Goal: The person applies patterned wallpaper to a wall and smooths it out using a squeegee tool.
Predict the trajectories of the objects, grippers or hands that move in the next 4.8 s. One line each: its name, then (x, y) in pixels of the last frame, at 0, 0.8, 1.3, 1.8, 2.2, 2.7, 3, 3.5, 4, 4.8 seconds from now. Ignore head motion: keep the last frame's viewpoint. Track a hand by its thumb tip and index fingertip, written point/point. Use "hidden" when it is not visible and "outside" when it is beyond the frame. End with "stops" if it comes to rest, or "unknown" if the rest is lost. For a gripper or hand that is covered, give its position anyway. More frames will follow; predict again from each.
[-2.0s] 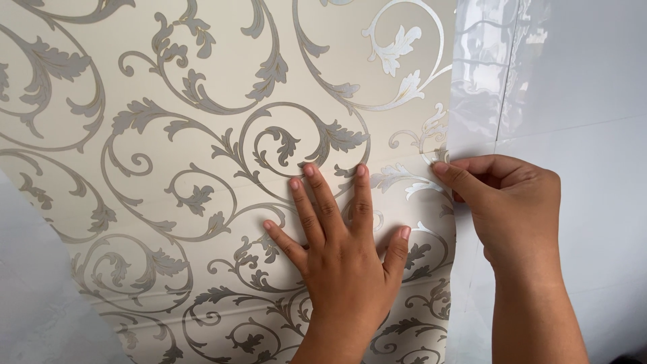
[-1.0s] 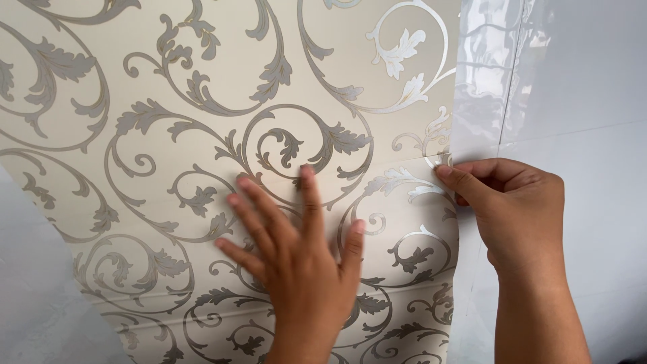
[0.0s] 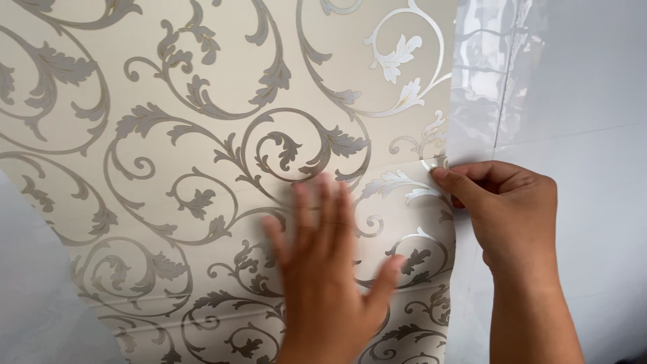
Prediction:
left hand: (392, 251)/(329, 184) (442, 251)/(411, 174) (441, 252)/(410, 178) (442, 252)/(412, 177) (444, 254)/(414, 177) (447, 255)/(414, 179) (445, 253)/(408, 175) (440, 253)/(404, 177) (439, 252)/(405, 177) (465, 257)/(435, 176)

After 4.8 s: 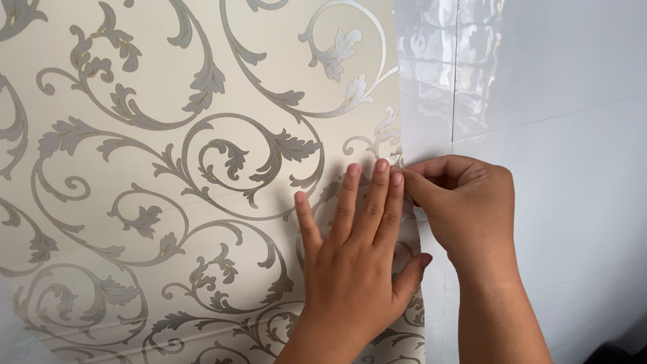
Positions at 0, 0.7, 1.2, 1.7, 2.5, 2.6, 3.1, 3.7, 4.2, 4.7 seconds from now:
cream wallpaper sheet with silver scroll pattern: (191, 185) (193, 188) (192, 191) (191, 188) (193, 187) (193, 187) (193, 186) (193, 185) (181, 196) (167, 212)
left hand: (424, 256)/(388, 176) (400, 252)/(363, 174) (410, 261)/(372, 179) (405, 254)/(362, 177) (401, 257)/(343, 179) (402, 257)/(343, 179) (405, 257)/(344, 178) (330, 254)/(259, 177) (124, 281)/(57, 224) (68, 299)/(38, 245)
right hand: (401, 172)/(405, 177) (395, 174)/(401, 181) (395, 181)/(399, 185) (395, 179)/(401, 185) (397, 174)/(401, 184) (397, 172)/(401, 184) (399, 168)/(407, 186) (404, 155)/(421, 186) (293, 223)/(305, 188) (305, 232)/(333, 193)

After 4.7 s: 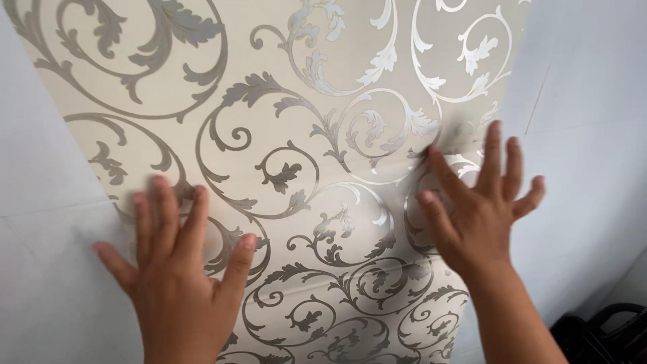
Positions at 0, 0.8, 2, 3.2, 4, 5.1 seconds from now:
cream wallpaper sheet with silver scroll pattern: (318, 167) (320, 167) (306, 167) (299, 168) (309, 178) (315, 186)
left hand: (248, 238)/(204, 193) (229, 237)/(160, 192) (277, 243)/(209, 187) (190, 231)/(103, 186) (249, 235)/(184, 182) (251, 233)/(185, 181)
right hand: (435, 185)/(443, 157) (415, 197)/(429, 153) (353, 228)/(376, 158) (438, 169)/(442, 140) (430, 184)/(446, 140) (442, 184)/(448, 144)

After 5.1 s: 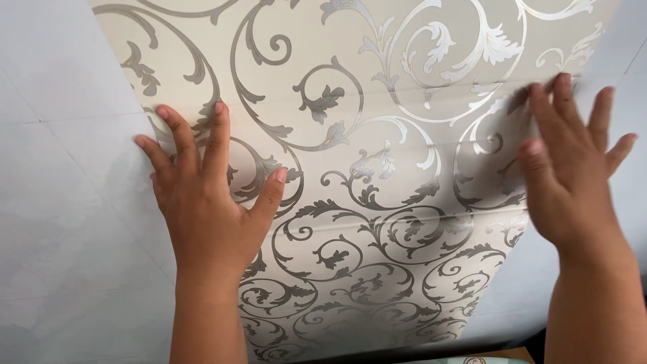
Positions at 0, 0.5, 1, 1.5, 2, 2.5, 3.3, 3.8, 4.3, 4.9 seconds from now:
cream wallpaper sheet with silver scroll pattern: (364, 126) (366, 126) (351, 128) (348, 127) (361, 112) (362, 103) (369, 105) (369, 105) (374, 107) (366, 147)
left hand: (289, 173)/(223, 108) (285, 169)/(225, 114) (326, 188)/(273, 121) (304, 177)/(249, 115) (226, 161)/(170, 119) (301, 172)/(234, 115) (304, 182)/(241, 125) (306, 182)/(243, 122) (329, 182)/(278, 126) outside
right hand: (523, 136)/(534, 89) (525, 134)/(540, 90) (428, 166)/(436, 108) (500, 132)/(505, 81) (565, 117)/(568, 79) (430, 159)/(457, 86) (473, 152)/(492, 94) (530, 140)/(526, 102) (504, 153)/(528, 92) outside

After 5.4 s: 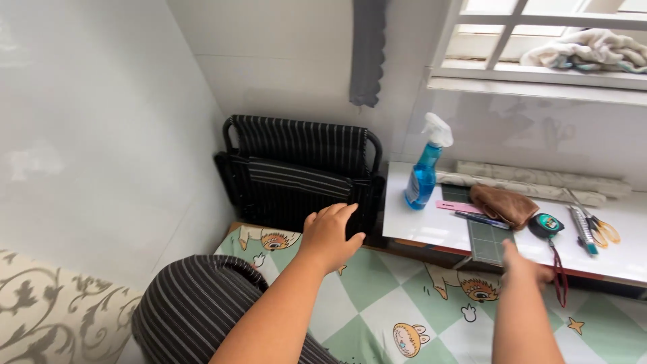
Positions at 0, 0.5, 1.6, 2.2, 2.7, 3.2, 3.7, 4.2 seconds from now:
cream wallpaper sheet with silver scroll pattern: (56, 315) (56, 315) (56, 315) (56, 315) outside outside outside outside
dark green squeegee card: (490, 243) (519, 258) outside outside outside outside (9, 194) outside
left hand: (358, 236)/(347, 205) (381, 253)/(373, 226) outside outside unknown
right hand: (502, 240)/(543, 275) (524, 263)/(521, 265) outside outside outside outside outside outside

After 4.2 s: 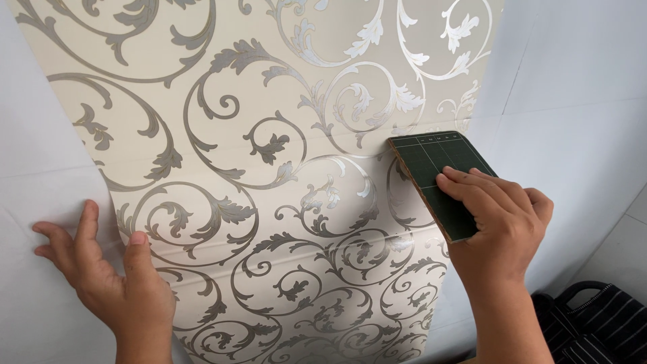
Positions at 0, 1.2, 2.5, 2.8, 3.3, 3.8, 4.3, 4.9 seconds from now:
dark green squeegee card: (447, 182) (462, 182) (424, 198) (412, 194) (399, 204) (403, 199) (430, 185) (453, 191)
left hand: (141, 237)/(92, 210) (140, 237)/(106, 225) (150, 237)/(140, 248) (147, 238)/(139, 247) (148, 237)/(143, 248) (147, 237)/(141, 247) (144, 239)/(142, 247) (148, 240)/(143, 242)
right hand: (445, 191)/(446, 183) (462, 189)/(465, 183) (426, 203)/(424, 193) (411, 202)/(411, 190) (398, 215)/(398, 196) (407, 207)/(402, 194) (434, 200)/(428, 187) (464, 200)/(458, 192)

